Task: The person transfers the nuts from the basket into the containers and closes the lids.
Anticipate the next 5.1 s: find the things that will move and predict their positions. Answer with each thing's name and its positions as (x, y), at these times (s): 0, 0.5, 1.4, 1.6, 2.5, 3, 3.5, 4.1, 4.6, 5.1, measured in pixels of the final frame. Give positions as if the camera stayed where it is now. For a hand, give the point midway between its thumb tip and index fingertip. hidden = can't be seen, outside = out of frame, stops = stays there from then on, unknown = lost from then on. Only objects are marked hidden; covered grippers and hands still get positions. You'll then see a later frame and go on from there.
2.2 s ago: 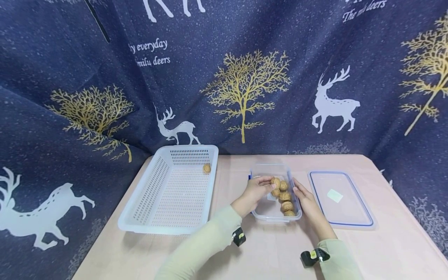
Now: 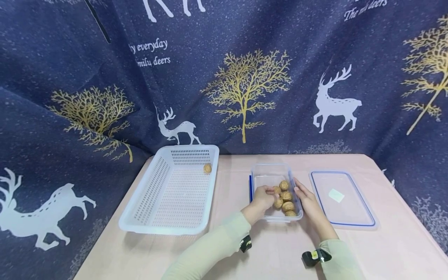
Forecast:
left hand: (276, 195) (275, 177) (235, 143) (223, 141) (200, 151) (204, 159) (206, 164) (207, 168) (205, 166) (202, 162)

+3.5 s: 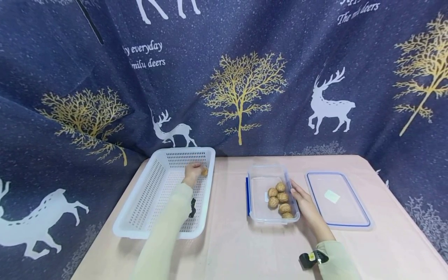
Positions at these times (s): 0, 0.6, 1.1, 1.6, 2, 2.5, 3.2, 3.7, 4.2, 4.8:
brown walnut: (204, 172) (204, 172) (201, 170) (200, 165) (200, 162) (199, 157) (207, 146) (225, 143) (244, 147) (265, 166)
left hand: (202, 166) (203, 171) (201, 169) (198, 164) (199, 160) (197, 155) (204, 145) (222, 140) (242, 144) (263, 165)

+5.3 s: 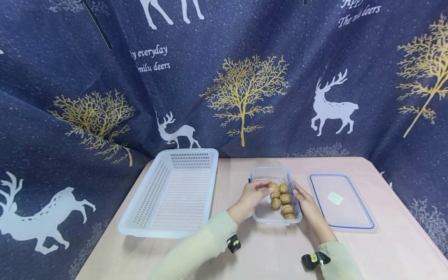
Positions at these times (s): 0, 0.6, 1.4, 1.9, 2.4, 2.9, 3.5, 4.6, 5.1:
brown walnut: (273, 187) (278, 200) (280, 206) (278, 217) stops
left hand: (272, 187) (278, 199) (281, 205) (280, 206) (279, 201) (289, 197) (319, 207) unknown

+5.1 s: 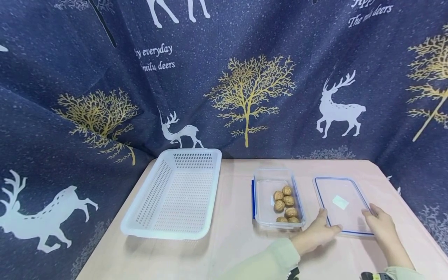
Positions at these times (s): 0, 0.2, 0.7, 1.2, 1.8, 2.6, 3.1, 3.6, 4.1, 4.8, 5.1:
clear plastic lid with blue rim: (344, 205) (344, 205) (346, 201) (342, 193) (324, 183) (299, 178) (283, 177) (278, 172) (276, 166) (280, 162) (283, 169)
right hand: (372, 206) (372, 206) (374, 203) (369, 195) (349, 184) (323, 179) (308, 179) (302, 172) (300, 164) (309, 163) (304, 169)

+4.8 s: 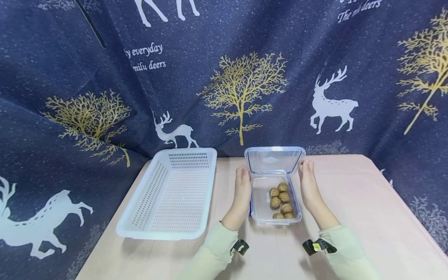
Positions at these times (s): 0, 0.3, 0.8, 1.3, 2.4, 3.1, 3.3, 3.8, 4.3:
clear plastic lid with blue rim: (274, 159) (277, 167) (274, 179) (275, 183) (274, 191) stops
left hand: (246, 166) (243, 166) (250, 171) (252, 176) (254, 184) stops
right hand: (303, 160) (298, 165) (294, 168) (293, 170) (290, 179) (294, 184) stops

